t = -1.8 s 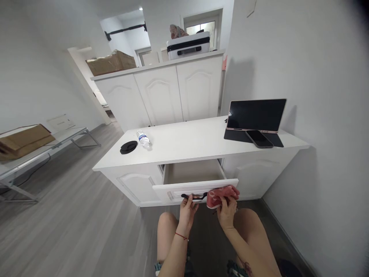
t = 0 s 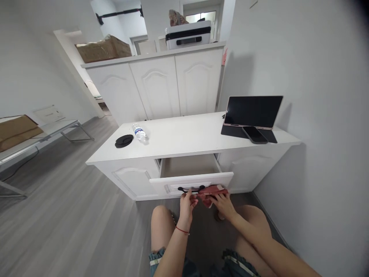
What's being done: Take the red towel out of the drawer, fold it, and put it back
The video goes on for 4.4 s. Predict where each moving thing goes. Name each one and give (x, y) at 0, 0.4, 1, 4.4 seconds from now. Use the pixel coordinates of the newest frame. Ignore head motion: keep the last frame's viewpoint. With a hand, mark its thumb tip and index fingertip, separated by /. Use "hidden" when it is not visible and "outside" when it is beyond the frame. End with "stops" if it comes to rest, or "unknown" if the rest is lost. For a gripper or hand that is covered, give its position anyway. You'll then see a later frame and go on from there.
red towel: (211, 193) (220, 182) (236, 175) hidden
white drawer with black handle: (192, 184) (191, 183) (189, 172) (189, 164)
left hand: (191, 188)/(191, 193) (192, 187)/(188, 189) (191, 175)/(187, 178) unknown
right hand: (214, 200)/(207, 197) (223, 187)/(215, 183) (236, 178)/(236, 178) unknown

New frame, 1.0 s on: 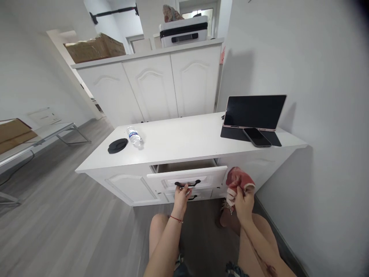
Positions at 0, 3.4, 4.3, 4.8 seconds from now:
red towel: (238, 183) hidden hidden (190, 193)
white drawer with black handle: (187, 179) (187, 170) stops
white drawer with black handle: (191, 195) hidden (194, 223) (194, 226)

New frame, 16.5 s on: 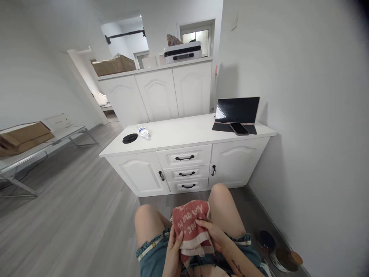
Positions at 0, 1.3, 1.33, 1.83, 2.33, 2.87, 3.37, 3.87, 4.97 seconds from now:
red towel: (191, 227) (215, 191) (215, 191) (205, 177) (196, 166) (188, 156) (174, 171) hidden hidden
white drawer with black handle: (184, 156) (185, 155) (185, 155) (186, 161) (187, 173) (188, 181) stops
left hand: (181, 231)/(178, 221) (181, 156)/(180, 158) (181, 156)/(180, 157) (183, 162)/(181, 165) (184, 175)/(183, 180) (184, 182)/(183, 187) stops
right hand: (194, 221)/(193, 218) (219, 183)/(210, 184) (219, 183)/(211, 184) unknown

